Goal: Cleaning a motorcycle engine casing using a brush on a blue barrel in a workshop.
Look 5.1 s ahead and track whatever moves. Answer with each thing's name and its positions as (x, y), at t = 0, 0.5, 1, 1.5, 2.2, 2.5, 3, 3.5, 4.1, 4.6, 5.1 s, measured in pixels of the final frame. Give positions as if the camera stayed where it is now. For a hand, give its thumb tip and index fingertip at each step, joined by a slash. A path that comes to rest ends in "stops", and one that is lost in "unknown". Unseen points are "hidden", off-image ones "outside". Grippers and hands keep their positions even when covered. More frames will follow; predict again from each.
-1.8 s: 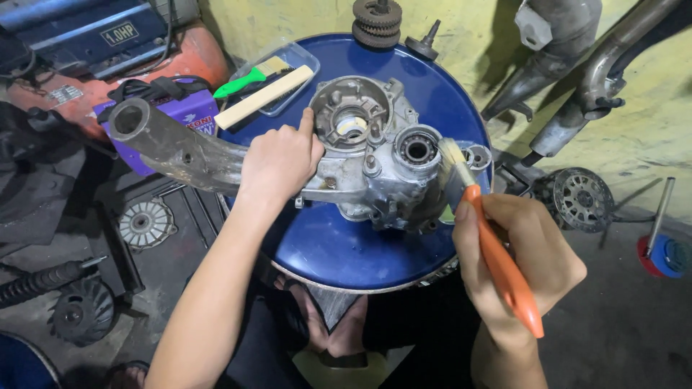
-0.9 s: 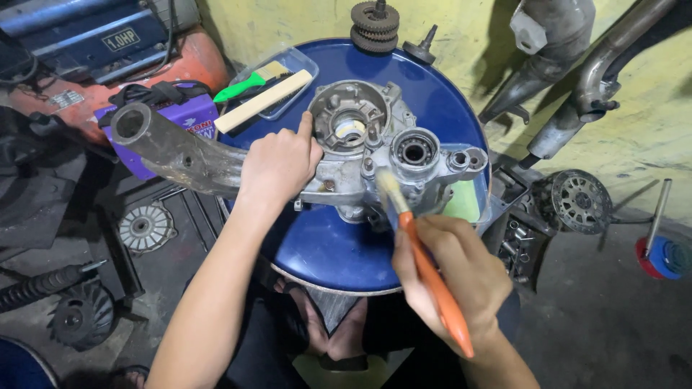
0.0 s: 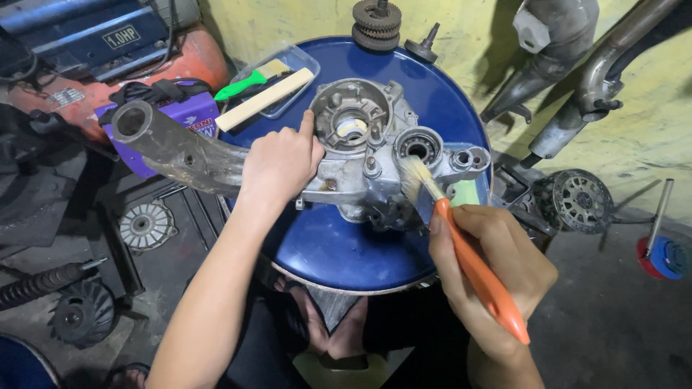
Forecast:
orange-handled paintbrush: (463, 251) (491, 254) (494, 246) (465, 258) (423, 261) (439, 250) (485, 254) (513, 243) (480, 249) (453, 266) (450, 251)
right hand: (437, 212)/(445, 227) (468, 210)/(472, 230) (474, 200)/(482, 217) (441, 220)/(457, 229) (401, 226)/(412, 239) (418, 217)/(428, 224) (460, 213)/(467, 229) (494, 196)/(501, 210) (460, 209)/(467, 223) (431, 224)/(446, 235) (429, 213)/(439, 221)

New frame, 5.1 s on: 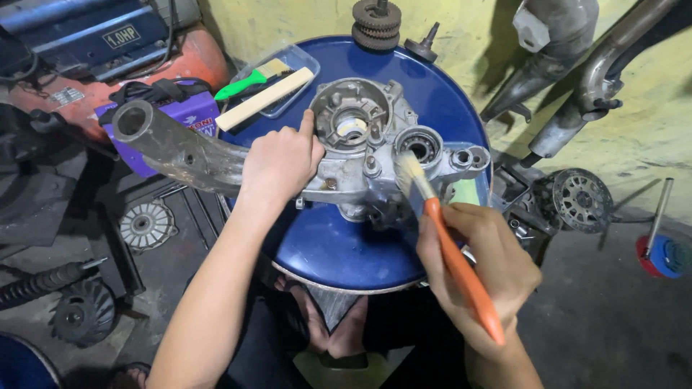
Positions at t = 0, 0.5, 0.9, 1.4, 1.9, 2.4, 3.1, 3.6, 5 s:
orange-handled paintbrush: (450, 249) (506, 236) (501, 227) (496, 241) (481, 255) (467, 259) (520, 227) (511, 222) (520, 196)
right hand: (428, 211)/(439, 219) (483, 193)/(498, 204) (478, 191)/(497, 168) (479, 196)/(479, 179) (464, 209)/(467, 189) (443, 221)/(449, 198) (504, 181)/(500, 176) (507, 176)/(503, 165) (494, 158)/(486, 152)

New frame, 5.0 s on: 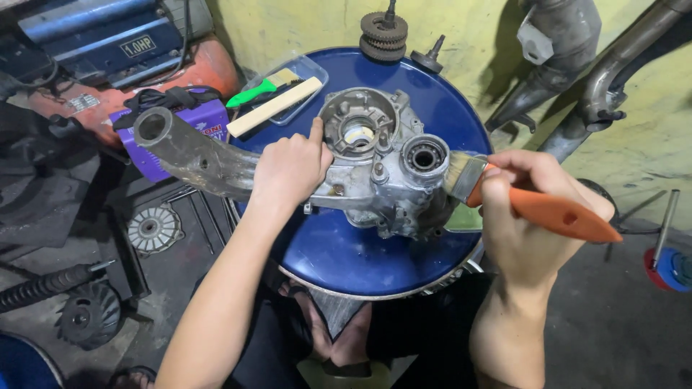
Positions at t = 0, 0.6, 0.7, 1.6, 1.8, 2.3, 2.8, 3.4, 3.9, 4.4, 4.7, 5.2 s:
orange-handled paintbrush: (527, 202) (542, 200) (544, 194) (542, 176) (541, 174) (531, 175) (543, 190) (547, 209) (543, 194) (541, 190) (545, 185) (533, 184)
right hand: (501, 166)/(493, 159) (512, 171)/(497, 169) (514, 165)/(501, 168) (517, 145)/(500, 144) (519, 139)/(503, 135) (509, 141)/(496, 136) (514, 158)/(499, 158) (518, 178)/(498, 181) (517, 162)/(499, 169) (519, 156)/(503, 160) (528, 147)/(509, 150) (516, 146)/(500, 142)

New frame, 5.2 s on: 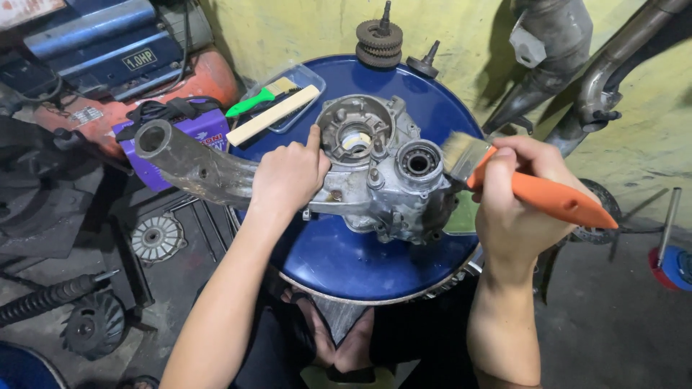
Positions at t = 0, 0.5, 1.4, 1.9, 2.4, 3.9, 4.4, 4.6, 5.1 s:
orange-handled paintbrush: (524, 186) (532, 202) (528, 198) (528, 169) (515, 133) (427, 90) (410, 74) (411, 72) (410, 90)
right hand: (506, 149)/(490, 146) (509, 168)/(490, 174) (499, 175)/(483, 188) (511, 135)/(491, 149) (499, 101)/(485, 114) (394, 80)/(413, 111) (388, 76)/(424, 99) (390, 68)/(423, 95) (384, 78)/(405, 103)

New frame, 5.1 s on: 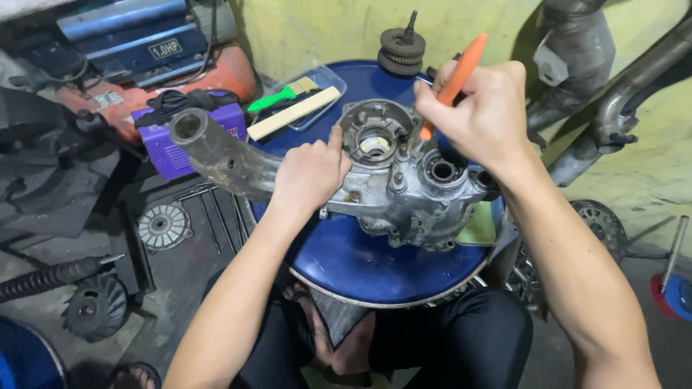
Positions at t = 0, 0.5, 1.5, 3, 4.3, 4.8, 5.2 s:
orange-handled paintbrush: (446, 98) (426, 130) (408, 114) (429, 100) (431, 97) (438, 77) (418, 106)
right hand: (421, 85)/(439, 111) (406, 109)/(434, 145) (386, 124)/(411, 152) (392, 90)/(437, 114) (404, 92)/(451, 119) (406, 70)/(452, 99) (387, 101)/(421, 125)

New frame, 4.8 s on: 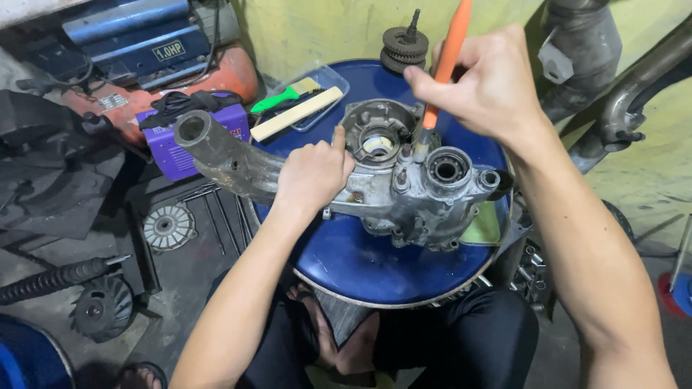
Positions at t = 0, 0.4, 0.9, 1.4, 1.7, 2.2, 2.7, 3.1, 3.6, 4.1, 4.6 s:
orange-handled paintbrush: (442, 77) (422, 105) (412, 124) (427, 87) (417, 101) (419, 128) (440, 89) (435, 97) (443, 111) (388, 119) (434, 62)
right hand: (409, 70)/(456, 99) (391, 101)/(425, 125) (381, 118)/(425, 144) (400, 82)/(436, 104) (392, 96)/(442, 116) (388, 116)/(416, 146) (416, 75)/(456, 108) (406, 85)/(449, 121) (410, 100)/(441, 132) (362, 117)/(402, 132) (401, 45)/(443, 78)

